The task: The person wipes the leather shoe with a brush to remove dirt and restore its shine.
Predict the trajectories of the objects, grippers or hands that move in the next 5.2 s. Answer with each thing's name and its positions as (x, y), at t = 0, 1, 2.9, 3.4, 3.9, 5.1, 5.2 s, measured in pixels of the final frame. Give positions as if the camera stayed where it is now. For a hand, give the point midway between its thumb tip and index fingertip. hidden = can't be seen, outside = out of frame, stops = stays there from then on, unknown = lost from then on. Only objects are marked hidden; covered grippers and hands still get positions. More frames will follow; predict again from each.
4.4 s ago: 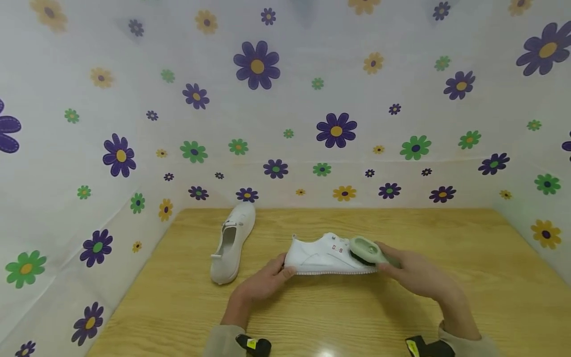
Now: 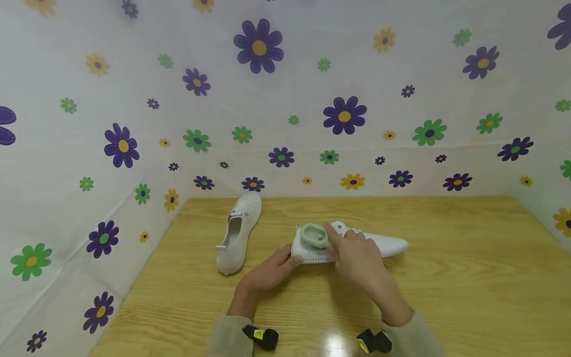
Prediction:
white leather shoe: (348, 239) (346, 246) (352, 264) stops
pale green shoe brush: (317, 237) (394, 238) (398, 258) (405, 262) (417, 254) (406, 260) (405, 260)
left hand: (292, 244) (293, 244) (301, 262) stops
right hand: (313, 236) (384, 235) (391, 274) (392, 273) (400, 269) unknown

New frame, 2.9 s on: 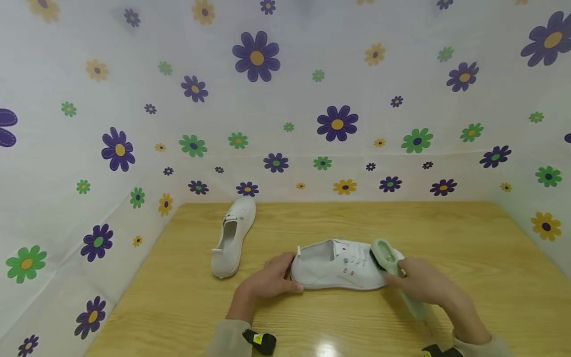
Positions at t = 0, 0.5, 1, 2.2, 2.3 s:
pale green shoe brush: (388, 259) (395, 263) (406, 255) (396, 261) (395, 261)

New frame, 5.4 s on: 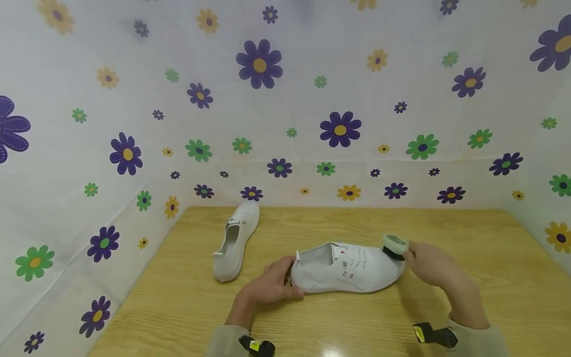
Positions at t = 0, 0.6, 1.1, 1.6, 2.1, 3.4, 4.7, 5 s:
white leather shoe: (347, 269) (345, 268) (346, 269) (348, 266) (349, 264) (352, 255) (340, 252) (345, 262)
pale green shoe brush: hidden (380, 244) (386, 249) (400, 253) (406, 260) (433, 263) (420, 251) (397, 239)
left hand: (294, 268) (296, 270) (293, 270) (290, 255) (286, 249) (297, 251) (287, 247) (298, 252)

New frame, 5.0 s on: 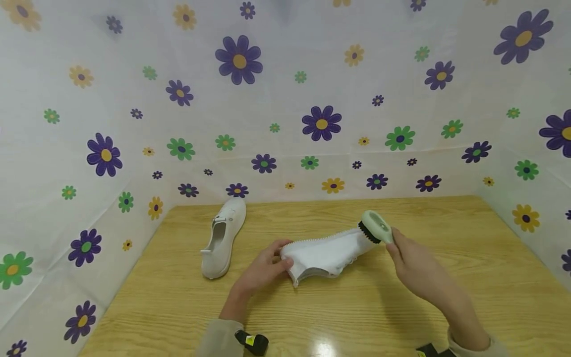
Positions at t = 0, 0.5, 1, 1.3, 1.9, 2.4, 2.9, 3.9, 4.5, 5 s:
pale green shoe brush: (377, 228) (315, 253) (305, 261) (304, 266) (307, 267) (313, 269) (325, 260) (322, 266) (334, 251) (334, 247)
right hand: (372, 233) (318, 254) (309, 257) (309, 255) (311, 256) (317, 259) (322, 257) (324, 262) (329, 253) (332, 250)

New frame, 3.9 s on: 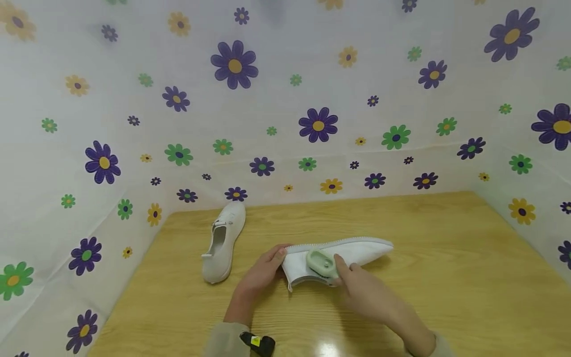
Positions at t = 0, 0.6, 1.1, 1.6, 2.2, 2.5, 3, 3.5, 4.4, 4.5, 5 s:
pale green shoe brush: (323, 266) (334, 250) (335, 246) (324, 249) (336, 260) (325, 263) (340, 260) (348, 251) (336, 251) (333, 262) (345, 255)
right hand: (325, 262) (330, 253) (332, 250) (327, 250) (333, 256) (327, 258) (337, 255) (342, 249) (334, 251) (332, 254) (338, 252)

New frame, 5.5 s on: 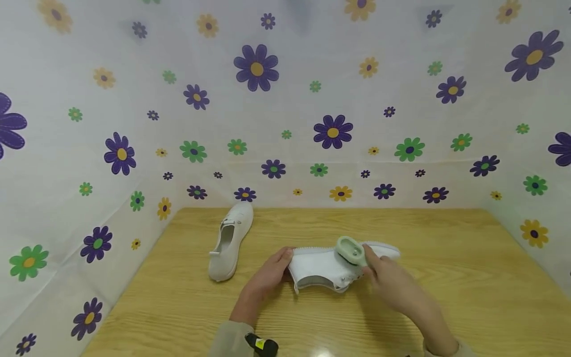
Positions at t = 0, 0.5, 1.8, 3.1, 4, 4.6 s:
pale green shoe brush: (352, 253) (342, 258) (341, 269) (326, 275) (326, 272) (347, 256)
right hand: (347, 255) (340, 258) (337, 263) (326, 268) (325, 268) (342, 259)

